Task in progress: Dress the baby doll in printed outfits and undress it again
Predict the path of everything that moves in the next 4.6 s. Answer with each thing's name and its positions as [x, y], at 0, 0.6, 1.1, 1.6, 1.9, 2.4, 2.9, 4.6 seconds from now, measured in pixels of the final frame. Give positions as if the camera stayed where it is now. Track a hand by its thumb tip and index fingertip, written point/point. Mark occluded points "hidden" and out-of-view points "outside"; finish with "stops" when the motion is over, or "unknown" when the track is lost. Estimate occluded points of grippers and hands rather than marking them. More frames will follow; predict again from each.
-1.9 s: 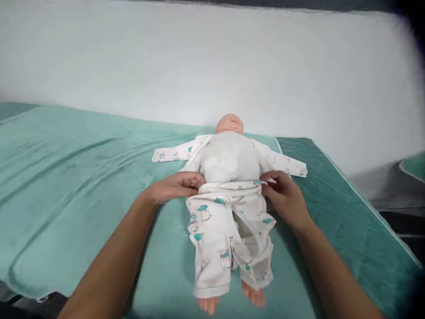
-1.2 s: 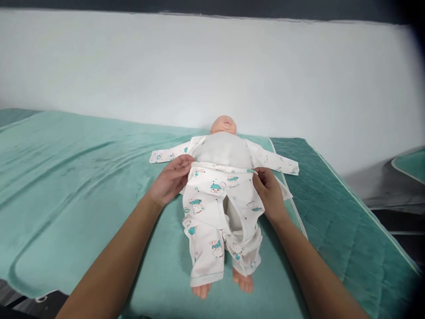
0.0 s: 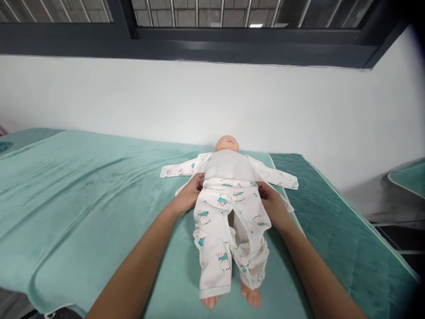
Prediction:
white printed baby pants: [230, 226] [229, 227] [228, 232] [227, 222] [228, 217] [230, 219] [228, 216] [231, 219]
left hand: [213, 195]/[211, 176] [207, 189]/[206, 176] [216, 188]/[216, 185] [219, 166]/[214, 169] [214, 160]/[208, 164] [211, 171]/[208, 173] [205, 186]/[206, 184] [209, 187]/[209, 185]
right hand: [248, 194]/[248, 187] [254, 191]/[249, 188] [246, 193]/[248, 190] [242, 178]/[249, 183] [244, 161]/[247, 166] [248, 169]/[249, 171] [251, 177]/[252, 187] [246, 187]/[246, 179]

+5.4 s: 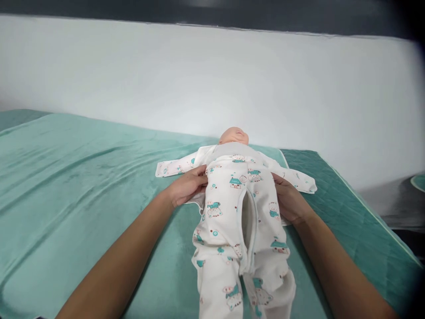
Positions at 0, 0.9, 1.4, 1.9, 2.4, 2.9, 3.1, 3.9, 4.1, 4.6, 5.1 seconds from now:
white printed baby pants: [240, 229] [236, 228] [236, 229] [235, 230] [235, 228] [236, 229] [236, 230] [235, 224] [233, 222] [235, 221] [236, 215]
left hand: [215, 183]/[217, 175] [205, 164]/[206, 163] [216, 166]/[219, 167] [218, 168]/[219, 166] [218, 166]/[219, 165] [223, 170]/[218, 171] [224, 167]/[219, 168] [223, 153]/[220, 156] [223, 154]/[222, 155] [223, 149]/[219, 155] [221, 146]/[219, 148]
right hand: [263, 180]/[255, 174] [267, 176]/[267, 175] [263, 174]/[259, 173] [261, 175]/[252, 176] [261, 172]/[258, 171] [255, 173]/[254, 171] [251, 173]/[254, 173] [249, 155]/[253, 157] [251, 155]/[251, 157] [249, 155]/[251, 162] [247, 148]/[249, 154]

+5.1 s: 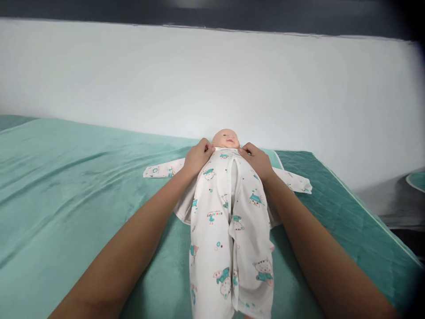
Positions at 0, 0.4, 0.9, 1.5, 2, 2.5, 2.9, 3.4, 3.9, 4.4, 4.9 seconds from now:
white printed baby shirt: [178, 167] [178, 167] [178, 167] [178, 167] [186, 181] [185, 180] [184, 174] stops
left hand: [213, 149]/[211, 151] [211, 156]/[219, 154] [191, 184]/[196, 171] [180, 222]/[189, 220] [178, 214]/[167, 204] [156, 215]/[158, 219] [181, 230]/[189, 221] [197, 239]/[202, 234] [182, 213]/[191, 206] [223, 147]/[220, 150] [218, 150]/[212, 157]
right hand: [240, 150]/[243, 157] [244, 157]/[238, 156] [254, 179]/[247, 166] [266, 231]/[260, 233] [264, 230]/[262, 238] [265, 222]/[266, 232] [263, 230]/[262, 238] [259, 231]/[259, 236] [280, 220]/[270, 222] [239, 150]/[240, 154] [242, 159]/[244, 165]

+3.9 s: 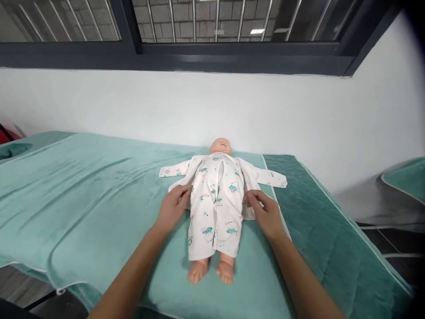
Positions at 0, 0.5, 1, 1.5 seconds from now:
left hand: [188, 192]/[194, 190] [216, 151]/[215, 153] [213, 153]/[209, 158] [209, 151]/[207, 154]
right hand: [250, 196]/[246, 199] [228, 153]/[229, 156] [230, 159]/[232, 164] [232, 155]/[234, 160]

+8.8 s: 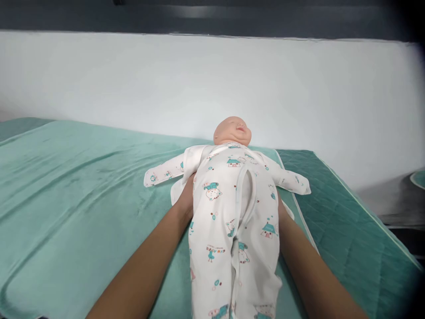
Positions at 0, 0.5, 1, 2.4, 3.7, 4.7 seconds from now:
white printed baby shirt: hidden hidden [191, 164] [190, 177] stops

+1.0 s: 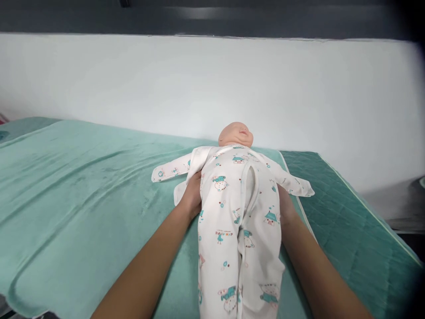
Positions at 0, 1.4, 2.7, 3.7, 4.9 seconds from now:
white printed baby pants: [240, 226] [235, 222] [237, 221] [237, 221] [238, 247]
white printed baby shirt: [195, 163] [194, 176] stops
left hand: [219, 174]/[219, 171] [209, 164]/[211, 165] [211, 159]/[217, 156] [196, 215]/[203, 201] outside
right hand: [265, 170]/[247, 169] [271, 169]/[267, 171] [252, 161]/[253, 162] [278, 227]/[277, 209] outside

